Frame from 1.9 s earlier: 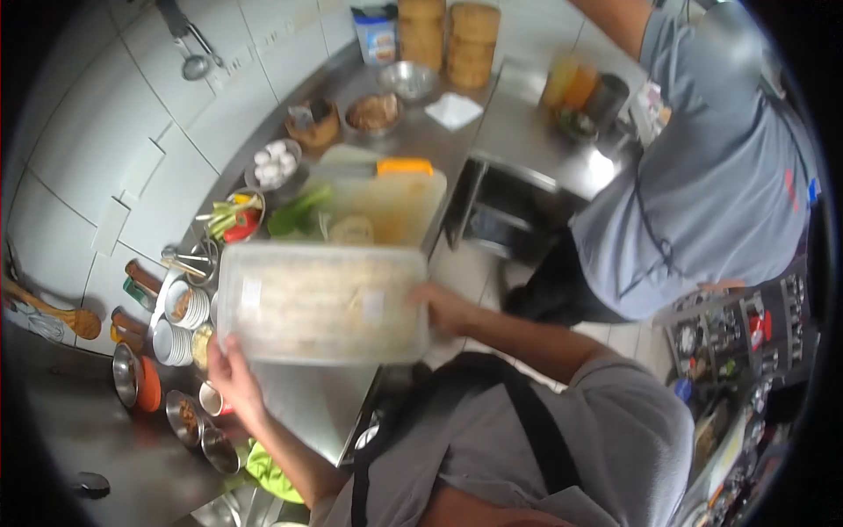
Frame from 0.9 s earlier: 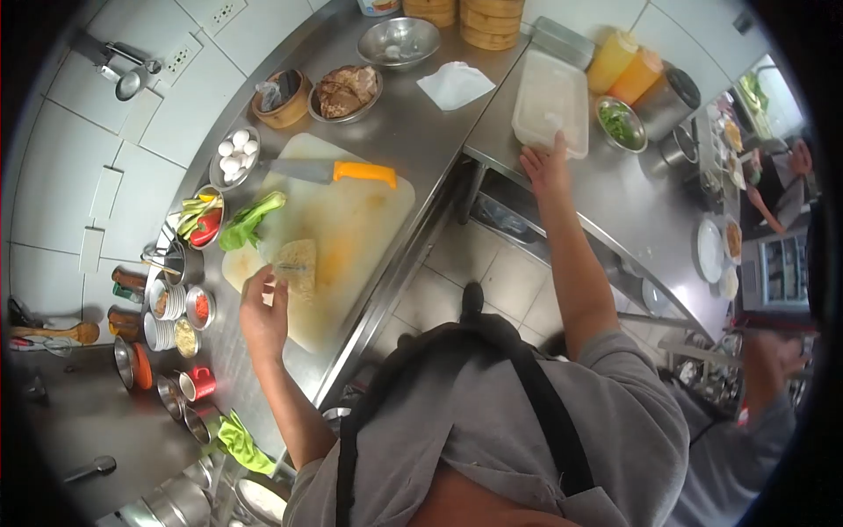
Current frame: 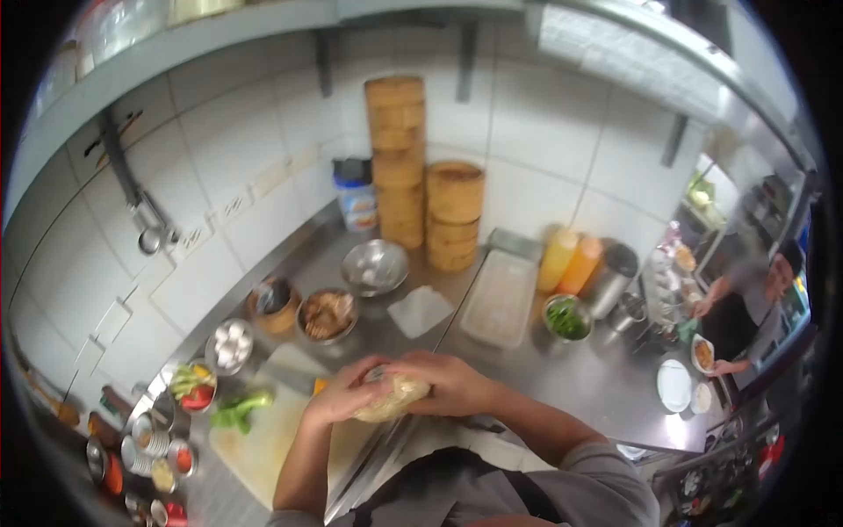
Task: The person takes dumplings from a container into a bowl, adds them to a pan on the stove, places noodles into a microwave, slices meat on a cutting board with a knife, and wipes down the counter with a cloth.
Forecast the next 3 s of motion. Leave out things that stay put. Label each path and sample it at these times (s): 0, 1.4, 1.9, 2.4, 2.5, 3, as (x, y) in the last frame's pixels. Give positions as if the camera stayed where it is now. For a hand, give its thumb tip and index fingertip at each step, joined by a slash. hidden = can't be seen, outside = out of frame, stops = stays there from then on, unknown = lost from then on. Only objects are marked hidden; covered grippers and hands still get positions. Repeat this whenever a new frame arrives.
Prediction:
bag of noodles: (390, 394) hidden outside outside outside outside
left hand: (389, 391)/(387, 364) outside outside outside outside outside

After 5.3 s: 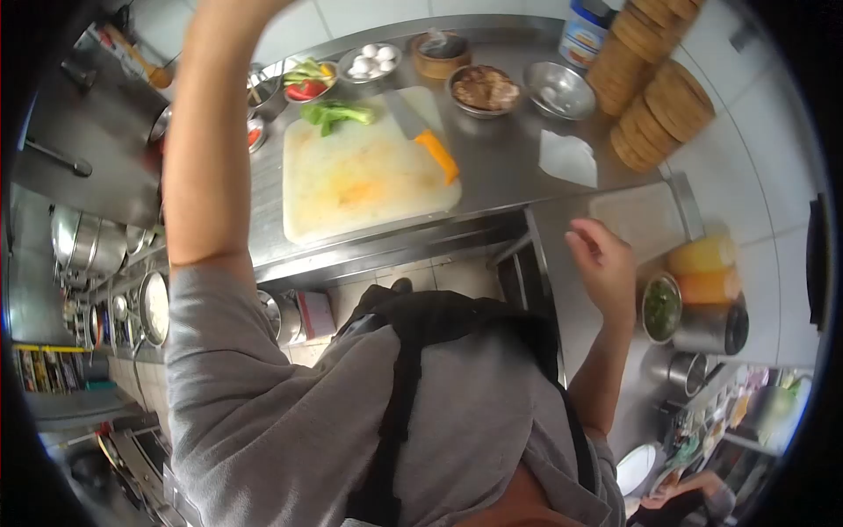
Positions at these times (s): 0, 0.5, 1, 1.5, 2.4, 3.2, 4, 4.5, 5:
orange-handled knife: (420, 134) (407, 122) (443, 180) (498, 230) (509, 226) (519, 218) (527, 188) (423, 169) (373, 156)
green bok choy: (336, 116) (333, 111) (307, 119) stops
steel bowl of meat: (482, 91) (482, 91) (482, 91) (491, 96) (473, 117) stops
large chunk of cooked meat: (483, 87) (483, 87) (483, 87) (499, 93) (486, 106) (468, 100) (433, 86) (358, 175) (363, 167)
left hand: outside (352, 117)/(357, 95) (411, 78)/(413, 52) (499, 99)/(511, 71) (477, 99)/(486, 87) (459, 96)/(456, 81) (412, 80)/(414, 84) (334, 174)/(339, 164) (338, 157)/(332, 154)
right hand: (574, 236)/(579, 223) (426, 144)/(433, 131) (457, 220)/(471, 207) (504, 279)/(516, 266) (517, 274)/(525, 261) (521, 267)/(529, 255) (526, 243)/(530, 225) (454, 216)/(452, 187) (415, 213)/(394, 175)

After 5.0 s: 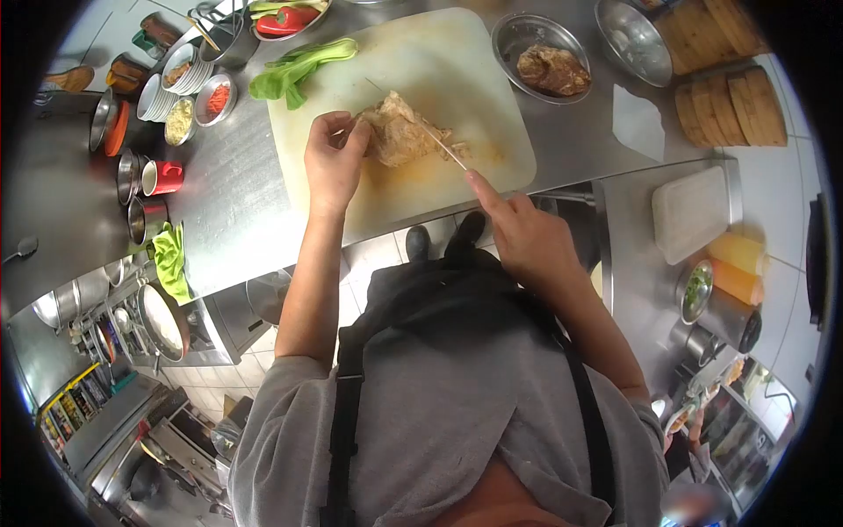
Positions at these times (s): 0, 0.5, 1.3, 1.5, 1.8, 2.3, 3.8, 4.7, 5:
orange-handled knife: (441, 145) (441, 156) (423, 132) (434, 142) (425, 131) (432, 132) (412, 126) (424, 128) (445, 143)
left hand: (363, 125)/(350, 118) (399, 142)/(391, 115) (400, 136)/(389, 111) (401, 137)/(391, 111) (401, 135)/(394, 111) (402, 137)/(394, 112) (401, 139)/(391, 118) stops
right hand: (501, 226)/(475, 174) (496, 234)/(462, 183) (481, 213)/(451, 158) (493, 224)/(467, 172) (491, 221)/(460, 167) (495, 212)/(464, 160) (479, 225)/(443, 162) (478, 203)/(447, 151) (503, 212)/(471, 158)

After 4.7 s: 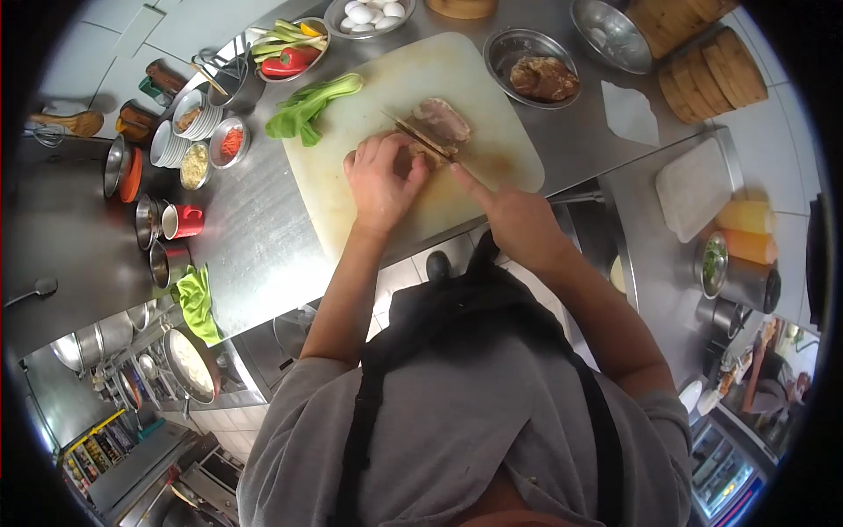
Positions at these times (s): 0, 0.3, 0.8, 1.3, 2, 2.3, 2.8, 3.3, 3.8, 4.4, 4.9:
orange-handled knife: (437, 149) (457, 158) (451, 169) (442, 163) (443, 158) (458, 165) (491, 102) (496, 116) (508, 124) stops
large chunk of cooked meat: (415, 154) (416, 157) (414, 166) (407, 163) (409, 157) (412, 158) (413, 166) (413, 166) (382, 160) (382, 194) (512, 29)
slices of cooked meat: (443, 120) (443, 120) (443, 120) (443, 120) (443, 120) (443, 120) (454, 134) (452, 137) (381, 89) (312, 169) (340, 172)
left hand: (417, 160)/(407, 142) (416, 161)/(406, 143) (410, 167)/(400, 147) (409, 166)/(399, 143) (404, 161)/(398, 139) (407, 169)/(400, 146) (443, 125)/(459, 88) (442, 141)/(443, 118) (376, 107)/(364, 94) (318, 182)/(300, 173) (350, 187)/(330, 177)
right hand: (497, 211)/(462, 166) (521, 216)/(485, 170) (519, 246)/(482, 198) (504, 231)/(458, 183) (507, 221)/(468, 176) (505, 208)/(470, 160) (525, 165)/(514, 119) (533, 172)/(538, 136) (400, 174)/(399, 125) (396, 205)/(370, 172) (516, 43)/(508, 9)

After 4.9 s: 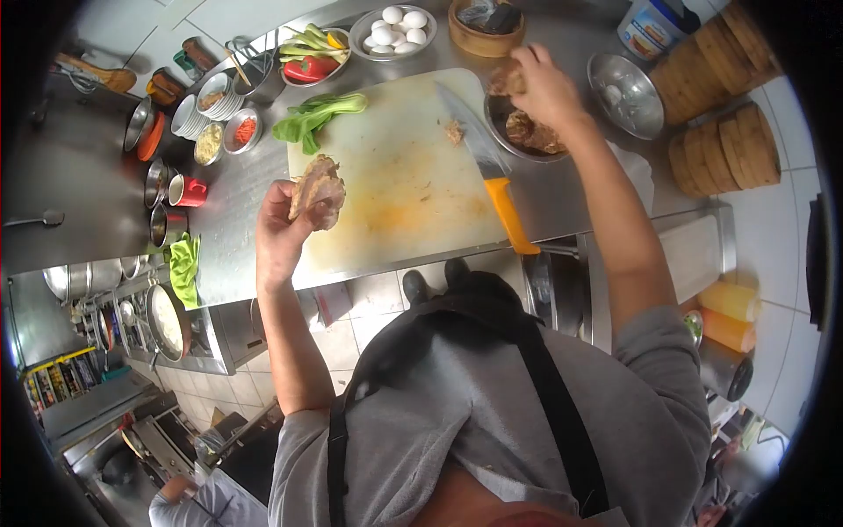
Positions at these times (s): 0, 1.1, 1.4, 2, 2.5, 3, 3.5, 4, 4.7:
slices of cooked meat: (317, 191) (241, 388) (251, 432) (187, 424) (136, 400) (106, 348) hidden hidden hidden
left hand: (322, 206)/(308, 193) (240, 396)/(236, 389) (252, 439)/(249, 433) (189, 420)/(189, 415) (131, 401)/(132, 399) (101, 348)/(103, 346) (104, 338)/(106, 335) (83, 368)/(83, 362) (161, 334)/(152, 315)
right hand: (518, 92)/(516, 56) (432, 138)/(436, 125) (250, 397)/(244, 391) (181, 430)/(177, 427) (142, 358)/(139, 352) (162, 372)/(163, 367) (151, 382)/(155, 380) (205, 412)/(210, 413) (298, 460)/(300, 459)

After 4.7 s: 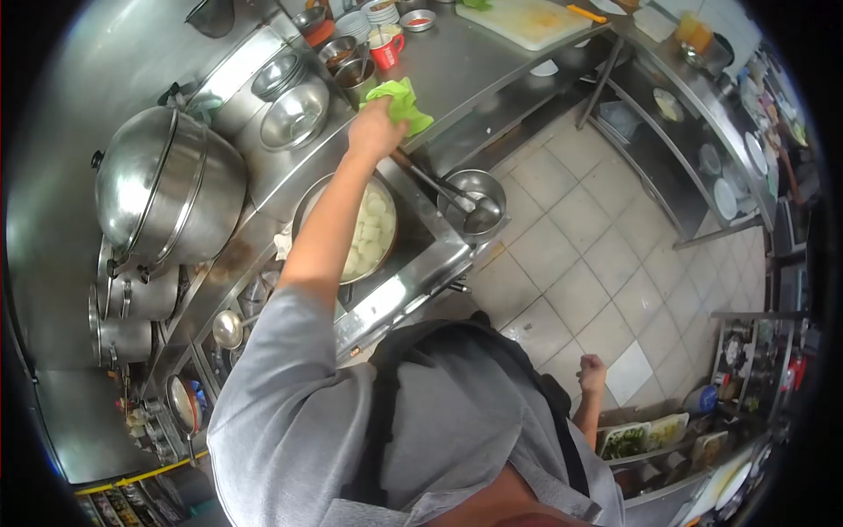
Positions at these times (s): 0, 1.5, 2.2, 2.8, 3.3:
bright green cloth: (400, 105) (462, 57) (467, 46) (457, 60) (457, 60)
white square bowl: hidden hidden (565, 95) (449, 200) (325, 362)
left hand: (407, 119)/(388, 100) (481, 58)/(468, 44) (489, 53)/(465, 38) (402, 387)/(398, 388) (310, 406)/(302, 388)
right hand: (581, 358)/(581, 358) (560, 88)/(559, 91) (577, 95)/(575, 101) (462, 194)/(447, 194) (336, 325)/(333, 327)

